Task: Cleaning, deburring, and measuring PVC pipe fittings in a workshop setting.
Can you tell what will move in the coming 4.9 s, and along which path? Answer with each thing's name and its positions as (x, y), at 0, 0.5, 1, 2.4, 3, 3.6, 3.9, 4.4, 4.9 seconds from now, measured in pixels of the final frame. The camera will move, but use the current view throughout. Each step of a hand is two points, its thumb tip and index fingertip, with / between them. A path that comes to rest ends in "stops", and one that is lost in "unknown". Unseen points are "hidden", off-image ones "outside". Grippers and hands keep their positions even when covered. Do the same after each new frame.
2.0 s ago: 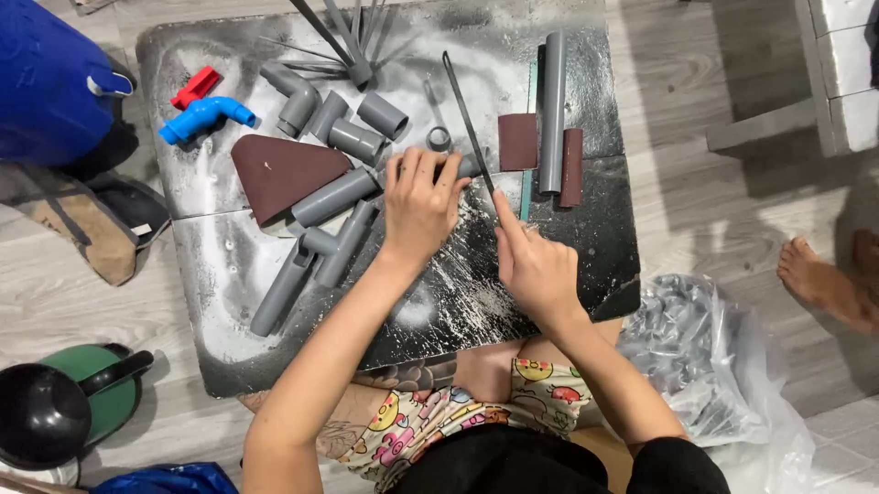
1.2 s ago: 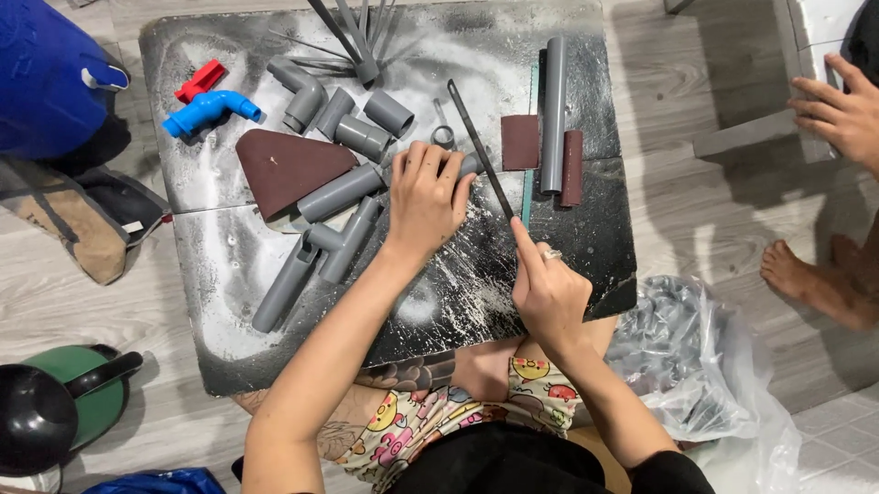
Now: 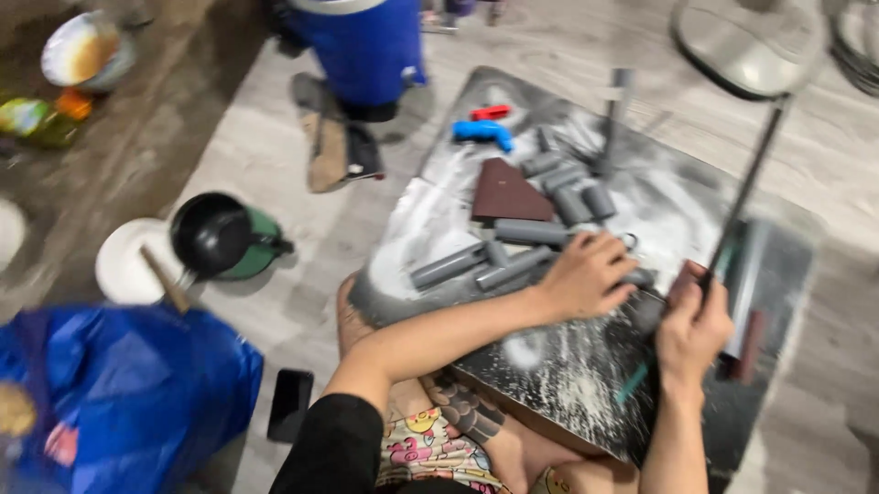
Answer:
long metal file with black handle: (744, 192) (718, 202) (725, 203) (713, 204) (710, 203) (723, 207) (729, 205) (734, 198) (742, 217)
short grey PVC pipe piece: (635, 277) (638, 280) (637, 281) (642, 279) (636, 277) (643, 281) (647, 280) (652, 277) (662, 279)
left hand: (627, 287)/(633, 260) (631, 288)/(640, 262) (632, 300)/(642, 269) (634, 303)/(648, 269) (635, 292)/(645, 257) (621, 262)/(665, 248) (628, 261)/(669, 254) (645, 276)/(661, 265) (659, 327)/(664, 313)

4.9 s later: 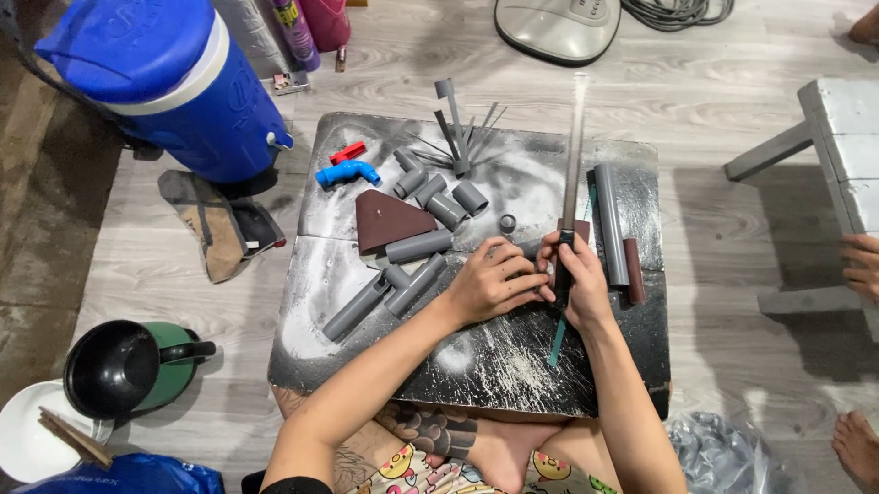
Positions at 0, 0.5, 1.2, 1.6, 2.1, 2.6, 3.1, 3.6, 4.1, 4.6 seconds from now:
long metal file with black handle: (571, 178) (558, 186) (587, 165) (582, 160) (559, 166) (626, 166) (567, 184) (536, 184) (519, 188) (514, 209)
short grey PVC pipe piece: (530, 250) (533, 259) (522, 252) (522, 254) (518, 253) (525, 251) (521, 249) (520, 246) (515, 246) (506, 247)
left hand: (542, 291)/(543, 277) (547, 300)/(539, 286) (513, 257)/(525, 257) (520, 259)/(520, 249) (514, 272)/(513, 250) (517, 263)/(524, 243) (512, 258)/(522, 240) (520, 258)/(526, 238) (518, 253)/(526, 233) (512, 256)/(518, 234)
right hand: (564, 245)/(548, 238) (558, 247)/(542, 242) (572, 241)/(560, 232) (570, 243)/(558, 234) (544, 254)/(537, 250) (580, 251)/(578, 231) (555, 256)/(555, 234) (554, 251)/(550, 232) (552, 244)/(544, 250) (545, 247)/(542, 251)

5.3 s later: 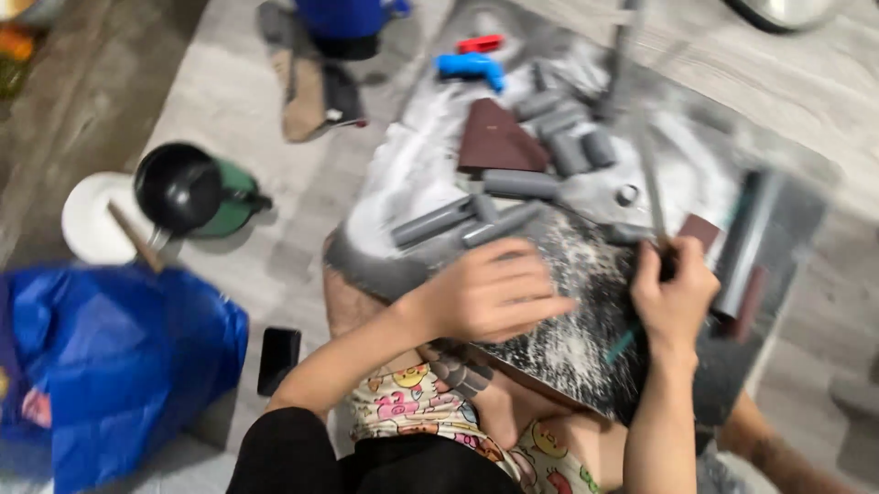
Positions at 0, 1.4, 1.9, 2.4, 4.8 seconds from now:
long metal file with black handle: (652, 192) hidden hidden hidden (669, 248)
black smartphone: (277, 360) (260, 270) (265, 267) (267, 268) hidden
left hand: (542, 314)/(569, 301) (297, 290)/(241, 283) (301, 296)/(253, 276) (301, 292)/(250, 274) unknown
right hand: (648, 249)/(662, 248) (661, 229)/(658, 232) (682, 225)/(677, 239) (673, 229)/(670, 234) (715, 297)/(714, 289)

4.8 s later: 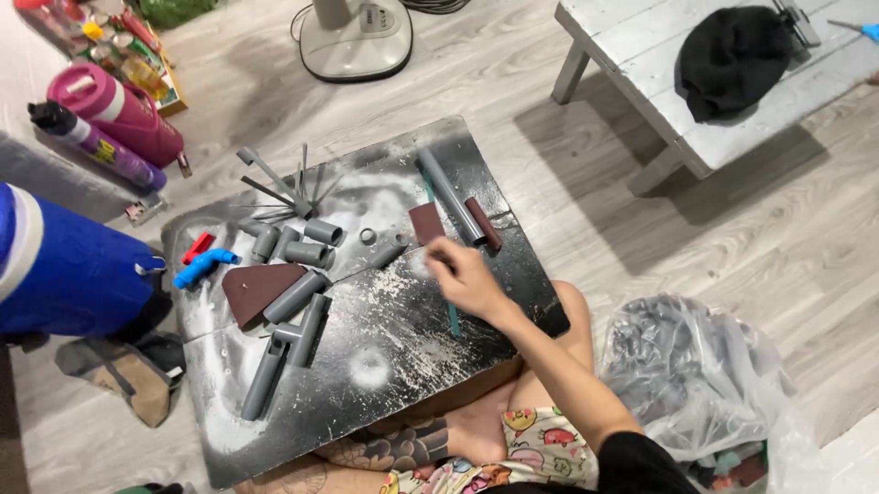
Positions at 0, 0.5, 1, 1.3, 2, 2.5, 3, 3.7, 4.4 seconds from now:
long metal file with black handle: (378, 266) (546, 239) (545, 222) (550, 233) (528, 231) (526, 220) (504, 221) (508, 248) hidden
short grey PVC pipe piece: (387, 255) (387, 255) (387, 255) (387, 255) (387, 255) (387, 255) (387, 255) (387, 255) (447, 314)
black paint-stained lap table: (357, 291) (341, 292) (330, 280) (325, 277) (348, 280) (364, 282) (374, 302) (355, 282) (335, 265)
right hand: (429, 262)/(423, 260) (542, 290)/(554, 300) (537, 282)/(549, 285) (541, 285)/(545, 294) (543, 276)/(545, 283) (544, 271)/(551, 284) (534, 260)/(547, 278) (522, 279)/(540, 291) (552, 248)/(561, 249)

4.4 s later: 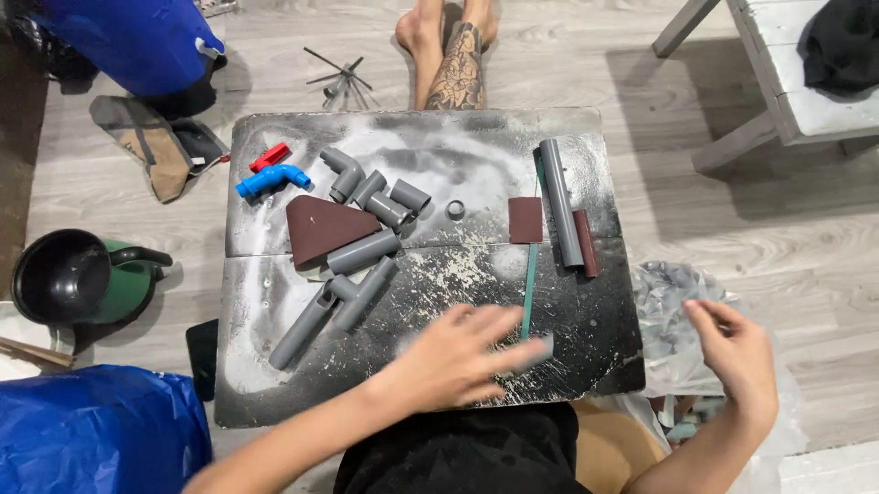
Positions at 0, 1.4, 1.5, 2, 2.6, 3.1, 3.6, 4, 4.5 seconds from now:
short grey PVC pipe piece: (533, 351) (464, 247) (464, 247) (465, 249) (469, 247) stops
left hand: (501, 390)/(545, 342) (460, 269)/(472, 258) (461, 270)/(473, 258) (463, 272)/(472, 262) (468, 270)/(476, 260) (470, 270)/(477, 260) stops
right hand: (691, 309)/(694, 308) (543, 295)/(534, 289) (542, 296)/(533, 290) (543, 298)/(534, 292) (544, 297)/(538, 292) (545, 296)/(539, 291) stops

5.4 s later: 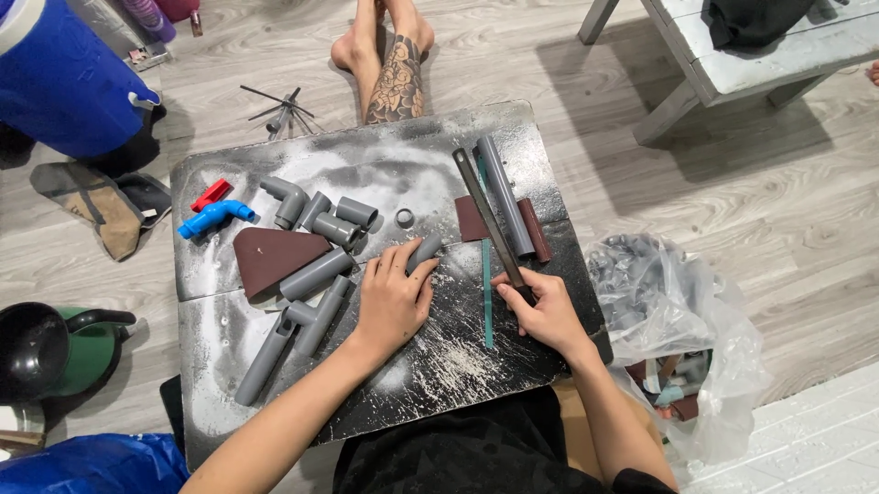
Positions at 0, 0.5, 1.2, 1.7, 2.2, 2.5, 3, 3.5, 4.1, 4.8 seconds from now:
long metal file with black handle: (490, 222) (486, 223) (484, 222) (497, 235) (585, 221) (613, 218) (580, 210) (445, 180) (370, 185) (368, 179)
short grey PVC pipe piece: (424, 251) (421, 251) (419, 252) (421, 259) (422, 281) (427, 271) (423, 273) (414, 277) (409, 272) (407, 274)
left hand: (427, 274)/(433, 262) (425, 275)/(431, 264) (423, 274)/(429, 263) (416, 279)/(435, 267) (403, 280)/(403, 272) (413, 289)/(424, 283) (409, 280)/(406, 269) (402, 283)/(407, 267) (402, 289)/(419, 279) (388, 291)/(404, 277)
right hand: (502, 290)/(496, 286) (499, 289)/(492, 285) (498, 289)/(492, 285) (512, 295)/(505, 295) (573, 295)/(565, 289) (593, 285)/(587, 279) (571, 283)/(563, 279) (468, 217)/(466, 234) (419, 237)/(426, 229) (427, 221)/(427, 212)

